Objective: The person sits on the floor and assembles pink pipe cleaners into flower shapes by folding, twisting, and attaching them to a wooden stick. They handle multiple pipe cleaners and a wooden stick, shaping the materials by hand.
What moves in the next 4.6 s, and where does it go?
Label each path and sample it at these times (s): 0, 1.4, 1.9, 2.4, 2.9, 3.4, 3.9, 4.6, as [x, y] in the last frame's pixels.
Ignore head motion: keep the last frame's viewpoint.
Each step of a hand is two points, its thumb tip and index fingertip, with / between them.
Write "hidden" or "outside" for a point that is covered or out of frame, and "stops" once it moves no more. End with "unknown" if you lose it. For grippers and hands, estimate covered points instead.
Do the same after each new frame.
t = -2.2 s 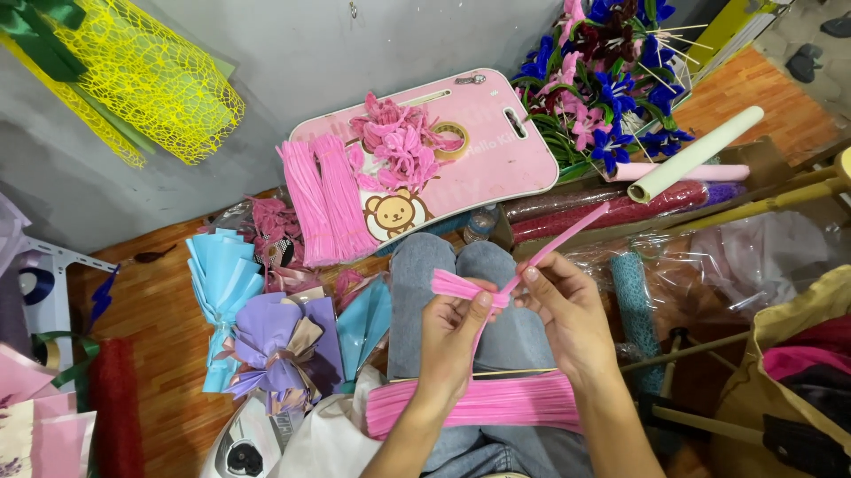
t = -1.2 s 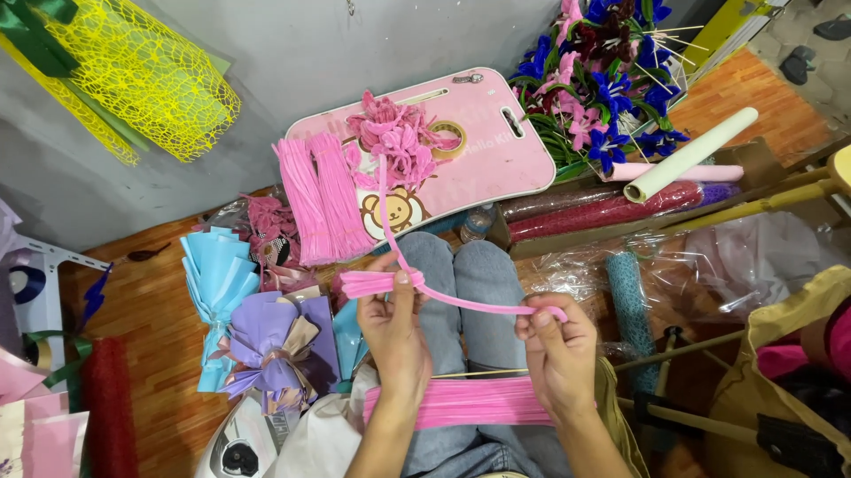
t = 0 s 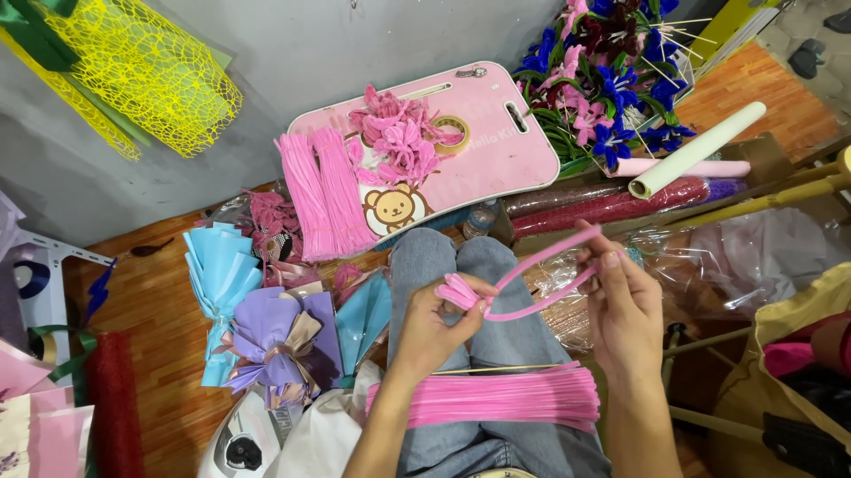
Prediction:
pink pipe cleaner flower piece: [487, 303] [490, 306] [425, 272] [426, 271] [432, 278] [437, 274] [430, 280] [473, 297]
left hand: [487, 307]/[495, 293] [492, 315]/[501, 303] [407, 269]/[413, 266] [409, 272]/[415, 262] [421, 270]/[424, 268] [437, 264]/[440, 266] [422, 270]/[432, 277] [464, 280]/[477, 289]
right hand: [612, 257]/[591, 225] [597, 248]/[568, 259] [573, 269]/[564, 276] [575, 267]/[557, 271] [566, 276]/[542, 281] [568, 276]/[554, 272] [561, 283]/[561, 285] [480, 319]/[477, 298]

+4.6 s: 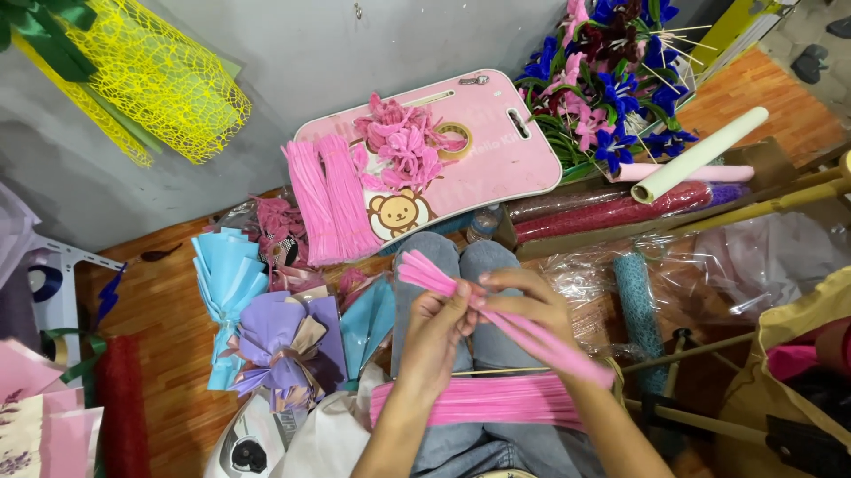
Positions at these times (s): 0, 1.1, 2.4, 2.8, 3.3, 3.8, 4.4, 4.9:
pink pipe cleaner flower piece: [475, 300] [483, 304] [492, 344] [462, 292] [471, 296] [495, 371] [493, 310] [494, 311]
left hand: [466, 284]/[479, 293] [472, 291]/[485, 295] [490, 359]/[503, 351] [452, 284]/[456, 290] [476, 293]/[478, 290] [495, 367]/[495, 364] [496, 307]/[498, 303] [490, 304]/[498, 313]
right hand: [482, 322]/[479, 302] [496, 323]/[491, 318] [507, 348]/[488, 326] [513, 301]/[512, 307] [486, 304]/[478, 298] [503, 371]/[496, 375] [500, 319]/[500, 317] [496, 315]/[494, 306]

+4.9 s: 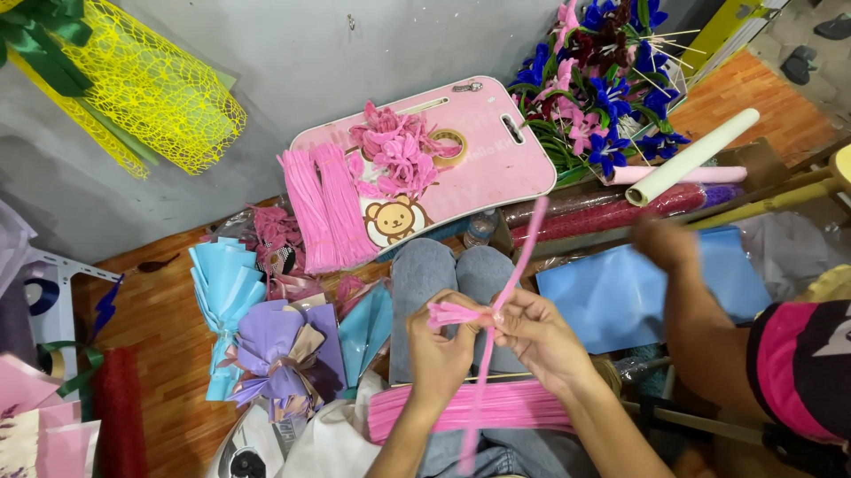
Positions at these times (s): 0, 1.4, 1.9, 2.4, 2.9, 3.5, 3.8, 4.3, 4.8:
left hand: [485, 310]/[493, 320] [505, 317]/[491, 331] [509, 323]/[494, 340] [500, 308]/[501, 305] [492, 306]/[496, 306] [486, 305]/[494, 308] [499, 312]/[500, 311] [485, 311]/[488, 317] [494, 318]/[493, 322]
right hand: [492, 321]/[490, 312] [504, 319]/[507, 320] [503, 319]/[507, 327] [533, 301]/[534, 293] [538, 305]/[539, 307] [536, 307]/[534, 306] [535, 307]/[528, 298] [533, 321]/[528, 322] [526, 326]/[516, 314]

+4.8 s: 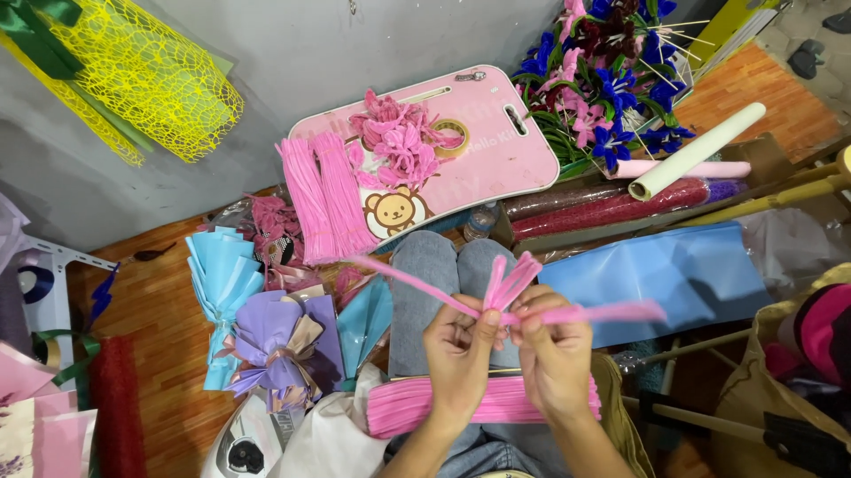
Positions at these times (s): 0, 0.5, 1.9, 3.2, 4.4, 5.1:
pink pipe cleaner flower piece: [500, 315] [516, 323] [511, 315] [519, 321] [537, 333] [543, 322]
left hand: [498, 312]/[497, 317] [520, 323]/[510, 332] [505, 312]/[504, 318] [507, 338]/[512, 353] [524, 329]/[545, 324] [525, 330]/[530, 353]
right hand: [531, 322]/[521, 309] [531, 303]/[523, 299] [535, 298]/[531, 280] [487, 330]/[481, 320] [512, 334]/[478, 346] [552, 289]/[521, 334]

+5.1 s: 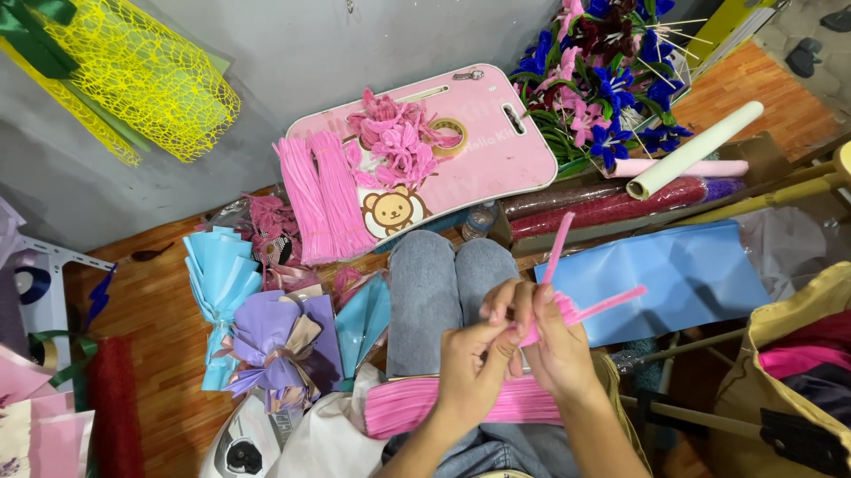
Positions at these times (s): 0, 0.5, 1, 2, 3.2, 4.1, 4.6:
pink pipe cleaner flower piece: [540, 323] [528, 336] [523, 340] [546, 328] [524, 335] [421, 265] [434, 278]
thin wooden stick: [415, 376] [415, 376] [415, 376] [415, 376] [415, 376] [457, 375] [509, 299]
left hand: [522, 331]/[527, 354] [511, 331]/[523, 335] [509, 330]/[520, 341] [509, 332]/[507, 341] [498, 327]/[505, 345] [413, 273]/[417, 271] [410, 271]/[419, 281]
right hand: [548, 290]/[517, 335] [526, 316]/[477, 327] [529, 312]/[455, 298] [587, 275]/[520, 306] [552, 306]/[481, 274] [469, 352]/[466, 350] [524, 311]/[513, 304]

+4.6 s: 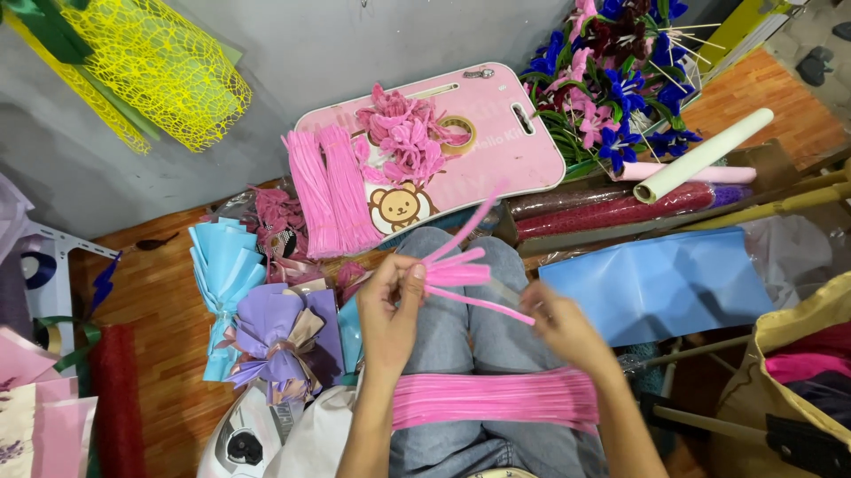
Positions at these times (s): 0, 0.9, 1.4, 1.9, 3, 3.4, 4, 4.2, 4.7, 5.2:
pink pipe cleaner flower piece: [445, 274] [488, 311] [491, 312] [458, 298] [467, 279] [500, 291] [485, 286] [459, 275] [452, 277] [448, 279]
thin wooden stick: [519, 297] [590, 248] [589, 248] [577, 295] [611, 292] [603, 271] [591, 287] [581, 315] [605, 317] [596, 312]
left hand: [421, 265]/[430, 276] [470, 297]/[470, 316] [477, 303]/[476, 318] [450, 312]/[454, 315] [480, 287]/[468, 299] [498, 298]/[488, 303] [493, 295]/[482, 308] [474, 291]/[473, 298] [483, 294]/[475, 307] [477, 292]/[467, 302]
right hand: [532, 310]/[520, 302] [596, 257]/[576, 233] [591, 248]/[575, 233] [519, 292]/[508, 271] [553, 269]/[544, 270] [557, 254]/[549, 249] [550, 272]/[533, 265] [557, 331]/[525, 335] [555, 307]/[540, 308] [541, 304]/[532, 314]

